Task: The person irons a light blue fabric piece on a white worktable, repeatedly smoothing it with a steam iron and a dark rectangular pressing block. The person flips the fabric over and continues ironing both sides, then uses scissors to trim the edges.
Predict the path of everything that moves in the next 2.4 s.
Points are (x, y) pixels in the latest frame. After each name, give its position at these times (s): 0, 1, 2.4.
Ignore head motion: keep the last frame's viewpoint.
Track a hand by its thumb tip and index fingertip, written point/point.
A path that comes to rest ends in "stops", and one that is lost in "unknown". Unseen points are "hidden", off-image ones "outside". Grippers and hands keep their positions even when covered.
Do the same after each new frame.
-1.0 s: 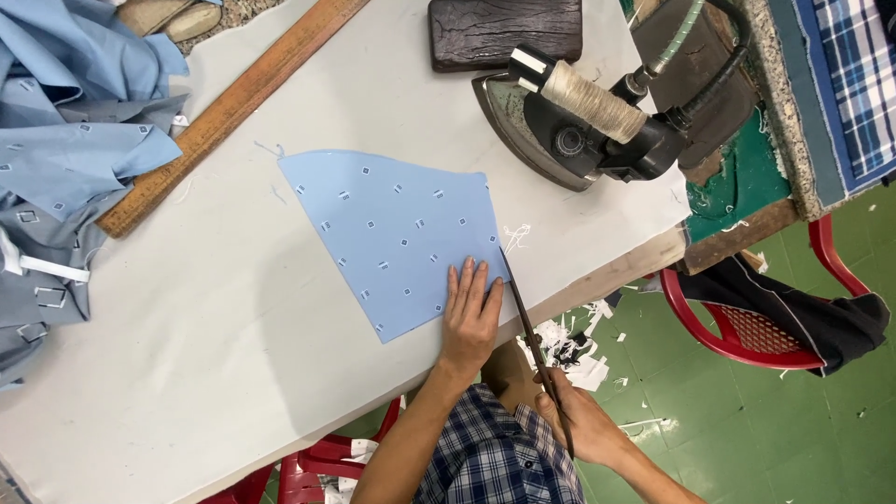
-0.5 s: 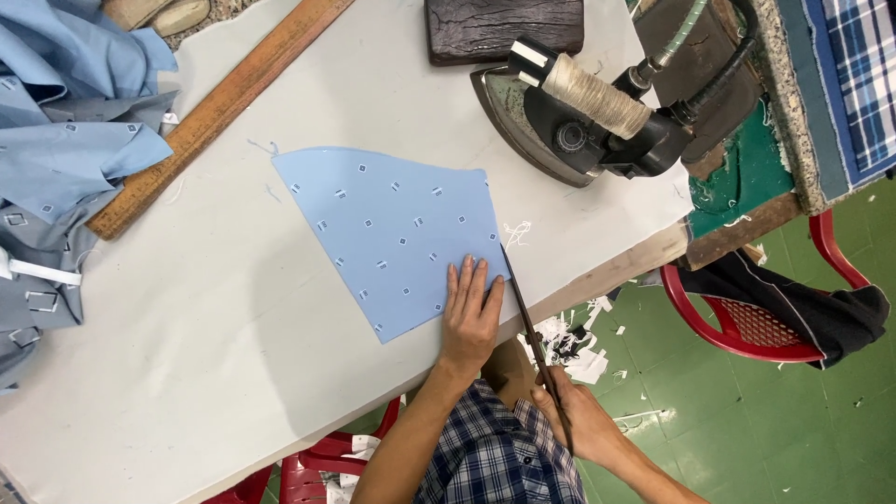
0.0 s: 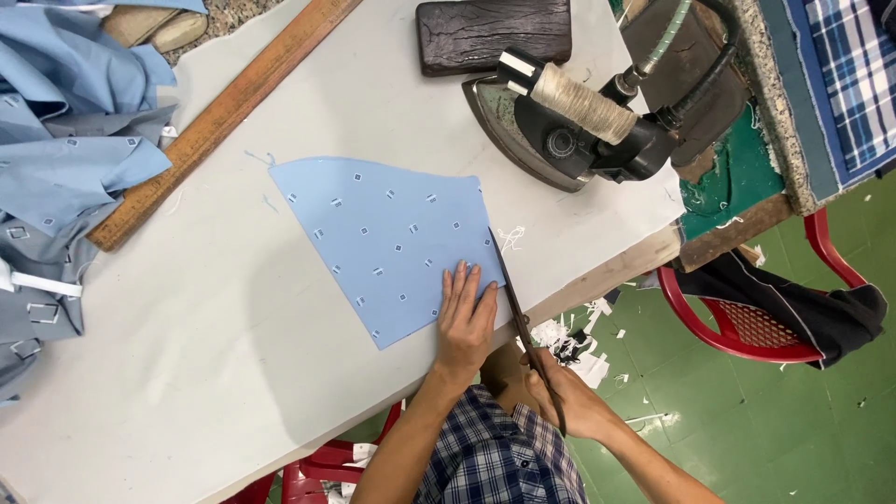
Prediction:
large dark tailor's scissors: (525, 330) (514, 311) (515, 296)
right hand: (525, 377)/(517, 372) (514, 358)/(505, 348) (513, 343)/(498, 337)

